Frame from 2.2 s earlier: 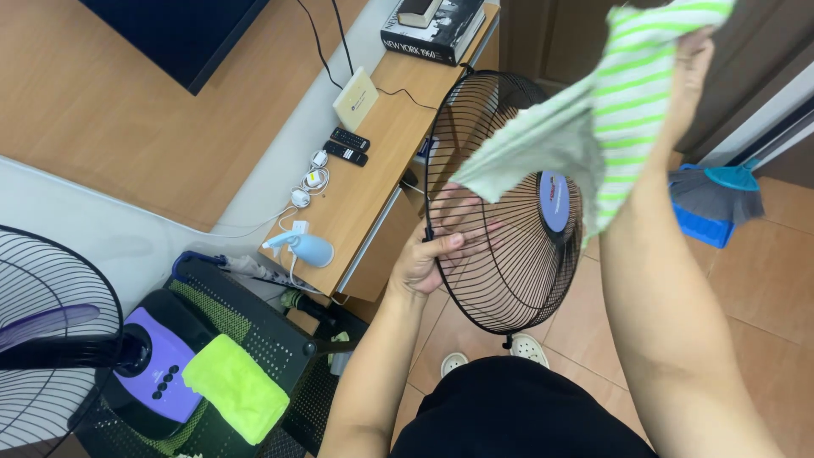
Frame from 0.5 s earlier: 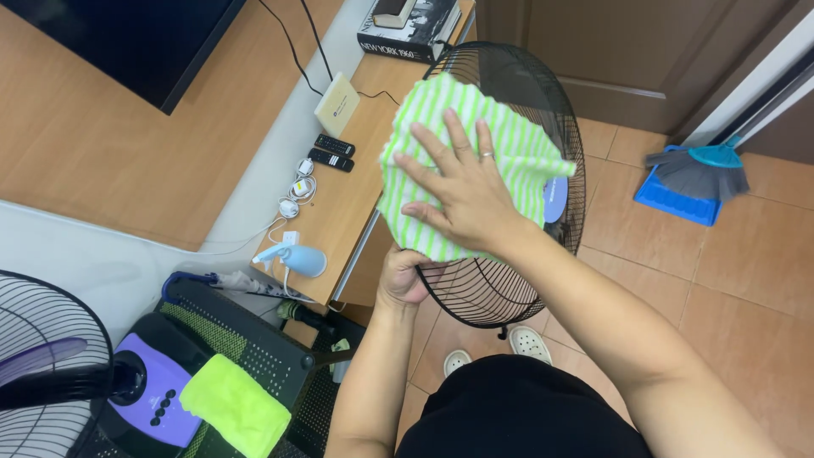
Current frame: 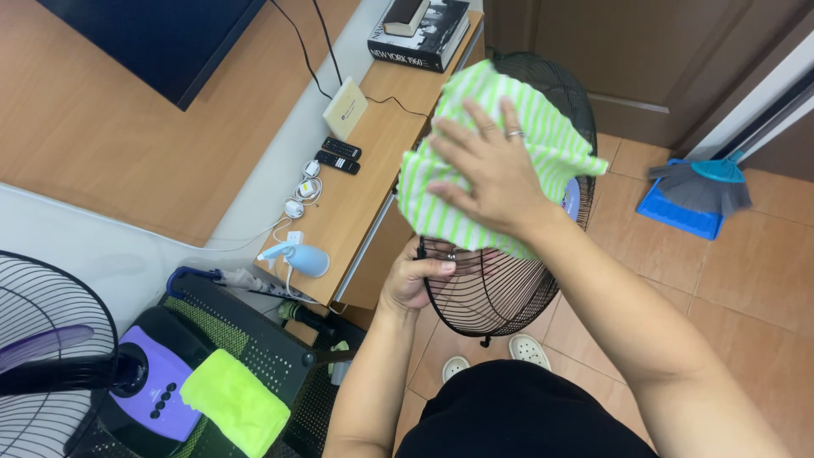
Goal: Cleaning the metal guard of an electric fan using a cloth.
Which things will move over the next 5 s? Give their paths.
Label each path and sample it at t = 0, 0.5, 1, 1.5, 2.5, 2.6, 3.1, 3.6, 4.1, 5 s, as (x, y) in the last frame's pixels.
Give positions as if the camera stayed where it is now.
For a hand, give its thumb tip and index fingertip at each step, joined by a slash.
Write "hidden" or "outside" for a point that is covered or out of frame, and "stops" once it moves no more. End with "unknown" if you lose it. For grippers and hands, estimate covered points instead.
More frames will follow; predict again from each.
black wire fan guard: (506, 196) (503, 206) (464, 203) (460, 185) (473, 179) (479, 173) (480, 168) (482, 169) (486, 140) (501, 132)
green and white striped cloth: (493, 163) (483, 188) (446, 163) (464, 128) (456, 151) (442, 188) (474, 205) (519, 175) (463, 213) (522, 216)
left hand: (446, 266)/(464, 234) (369, 266)/(396, 236) (443, 157)/(396, 126) (439, 108)/(418, 76) (460, 177)/(458, 171) (453, 190)/(451, 188) (492, 196)/(477, 165) (565, 197)/(564, 175) (489, 209)/(470, 176) (562, 217)/(539, 196)
right hand: (433, 178)/(435, 132) (565, 73)/(559, 77) (564, 148)/(565, 181) (561, 180)/(540, 212) (563, 186)/(550, 207) (571, 181)/(554, 206) (584, 208)/(562, 216) (604, 179)/(585, 155) (587, 183)/(567, 208) (591, 198)/(571, 197)

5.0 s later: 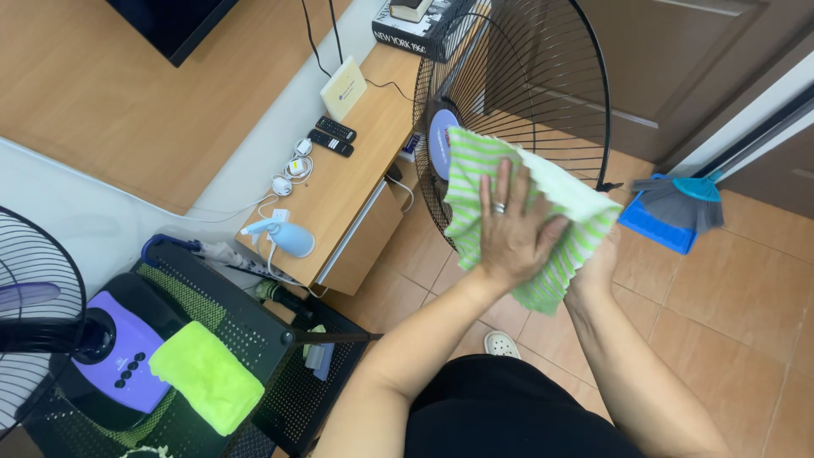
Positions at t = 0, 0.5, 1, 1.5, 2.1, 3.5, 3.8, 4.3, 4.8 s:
black wire fan guard: (511, 127) (498, 131) (499, 120) (516, 107) (525, 98) (557, 77) (530, 85) (507, 104) (445, 103)
green and white striped cloth: (524, 214) (512, 204) (458, 198) (507, 197) (516, 190) (464, 137) (545, 151) (537, 151) (495, 153)
left hand: (563, 218)/(542, 196) (562, 237)/(564, 195) (506, 193)/(487, 160) (547, 260)/(550, 229) (561, 247)/(564, 215) (517, 136)/(511, 115) (582, 207)/(592, 192) (358, 153)/(339, 145) (372, 203)/(410, 204)
right hand: (594, 202)/(573, 200) (622, 195)/(579, 199) (632, 199)/(593, 223) (653, 195)/(616, 207) (659, 193)/(621, 213) (676, 185)/(628, 204) (653, 182)/(601, 157) (609, 181)/(574, 155) (549, 200)/(519, 177)

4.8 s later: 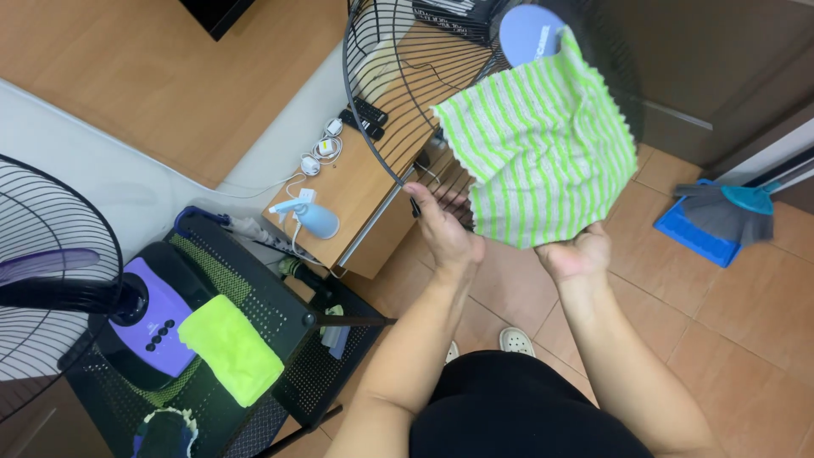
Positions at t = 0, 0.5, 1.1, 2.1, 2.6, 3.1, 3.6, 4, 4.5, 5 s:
black wire fan guard: (492, 89) (499, 131) (482, 133) (491, 158) (496, 174) (504, 190) (484, 137) (477, 129) (465, 181) (453, 203)
green and white striped cloth: (541, 146) (547, 168) (522, 171) (513, 165) (504, 164) (625, 221) (617, 186) (605, 204) (604, 246) (610, 251)
left hand: (407, 190)/(445, 194) (421, 191)/(480, 150) (409, 211)/(436, 176) (442, 278)/(448, 221) (434, 278)/(445, 225) (392, 265)/(418, 221) (332, 159)/(325, 139) (325, 89)/(315, 86) unknown
right hand: (593, 200)/(563, 173) (602, 212)/(580, 184) (608, 183)/(658, 127) (470, 183)/(477, 143) (464, 200)/(460, 148) (633, 162)/(608, 176) (642, 136)/(620, 140) (656, 142)/(614, 153) (628, 185)/(620, 201) (625, 191)/(607, 209)

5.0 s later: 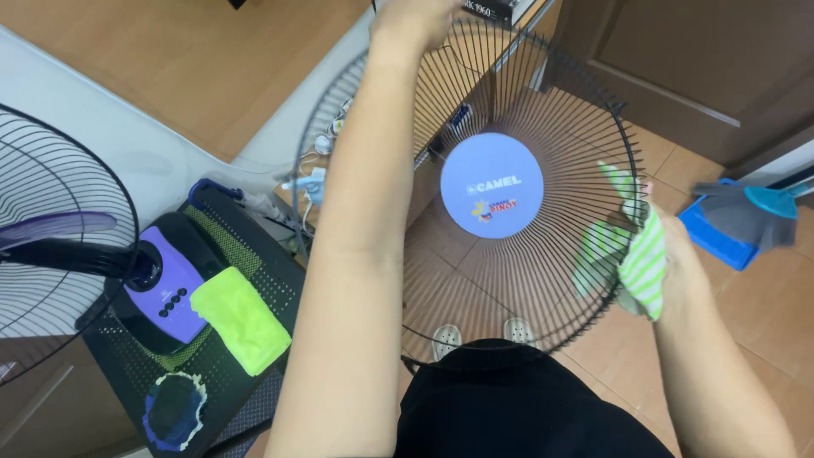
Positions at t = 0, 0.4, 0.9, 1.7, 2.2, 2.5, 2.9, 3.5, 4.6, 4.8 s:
black wire fan guard: (468, 191) (485, 214) (492, 216) (500, 219) (504, 217) (504, 210) (502, 210) (500, 211) (505, 209) (509, 208)
green and white striped cloth: (626, 248) (690, 178) (523, 161) (547, 138) (533, 219) (592, 199) (584, 222) (620, 211) (628, 203) (596, 211)
right hand: (647, 187)/(627, 204) (732, 142)/(708, 142) (466, 221)/(475, 134) (510, 177)/(497, 126) (495, 293)/(477, 246) (568, 273)/(560, 238) (535, 288)/(510, 248) (551, 252)/(567, 202) (585, 220)/(575, 203) (539, 257)/(510, 229)

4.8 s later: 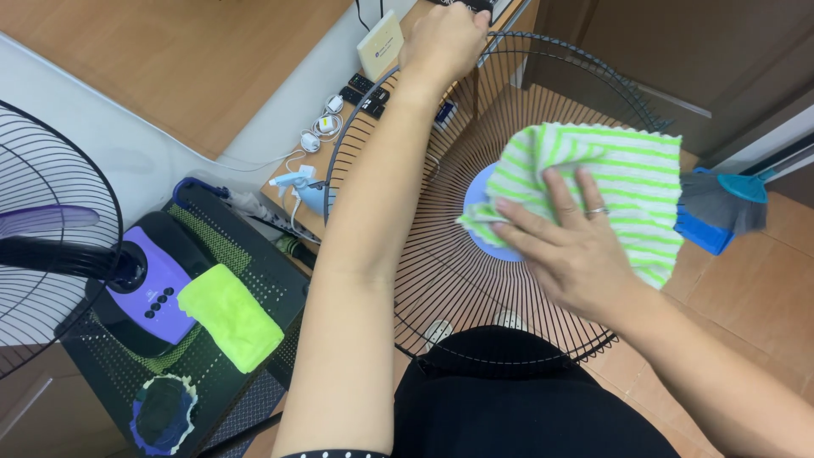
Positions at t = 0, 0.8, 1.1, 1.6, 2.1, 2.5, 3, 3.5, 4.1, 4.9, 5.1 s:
black wire fan guard: (499, 201) (511, 201) (510, 201) (515, 201) (515, 199) (515, 200) (516, 205) (510, 206) (521, 201) (521, 214) (524, 209)
green and white striped cloth: (585, 197) (593, 198) (624, 205) (624, 197) (595, 224) (628, 246) (623, 216) (599, 202) (581, 232) (627, 134) (593, 192)
left hand: (482, 12)/(468, 17) (497, 14)/(483, 30) (496, 14)/(483, 26) (510, 6)/(497, 17) (510, 9)/(495, 17) (508, 8)/(495, 21) (507, 9)/(489, 28) (498, 16)/(483, 33) (515, 2)/(498, 27) (532, 13)/(510, 34) (521, 13)/(502, 39)
right hand: (531, 245)/(502, 218) (508, 267)/(505, 226) (555, 249)/(555, 223) (538, 224)/(531, 188) (509, 278)/(502, 230) (544, 296)/(546, 247) (538, 237)/(534, 179) (507, 234)/(507, 164) (498, 301)/(474, 221) (533, 123)/(573, 55) (478, 260)/(498, 165)

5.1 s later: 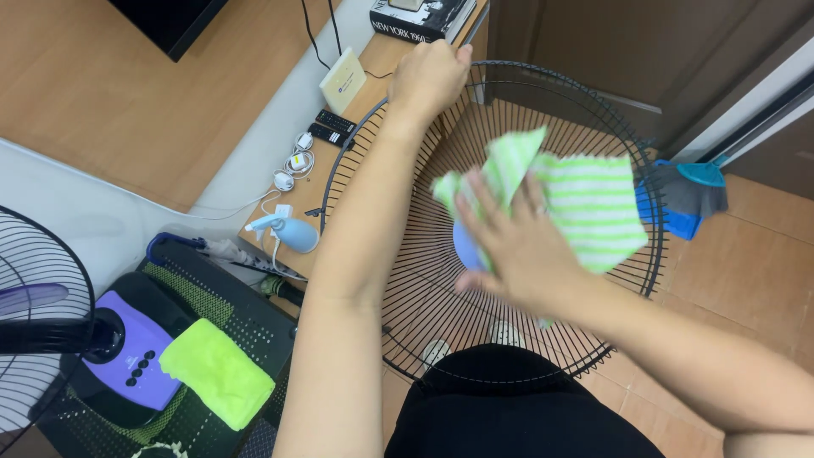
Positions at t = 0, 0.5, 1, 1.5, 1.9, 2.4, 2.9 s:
black wire fan guard: (496, 225) (492, 222) (490, 224) (502, 228) (519, 227) (546, 217) (504, 219)
green and white striped cloth: (553, 206) (593, 124) (582, 168) (559, 112) (568, 93) (627, 97) (621, 137)
left hand: (465, 47)/(452, 70) (467, 39)/(451, 62) (466, 42)/(447, 70) (492, 6)/(457, 16) (484, 38)/(469, 46) (407, 95)/(404, 111) (417, 46)/(401, 65)
right hand: (456, 283)/(462, 191) (549, 94)/(571, 51) (492, 182)/(529, 111) (453, 114)/(464, 56) (494, 57)/(507, 38) (570, 27)/(581, 46) (576, 52)/(572, 74)

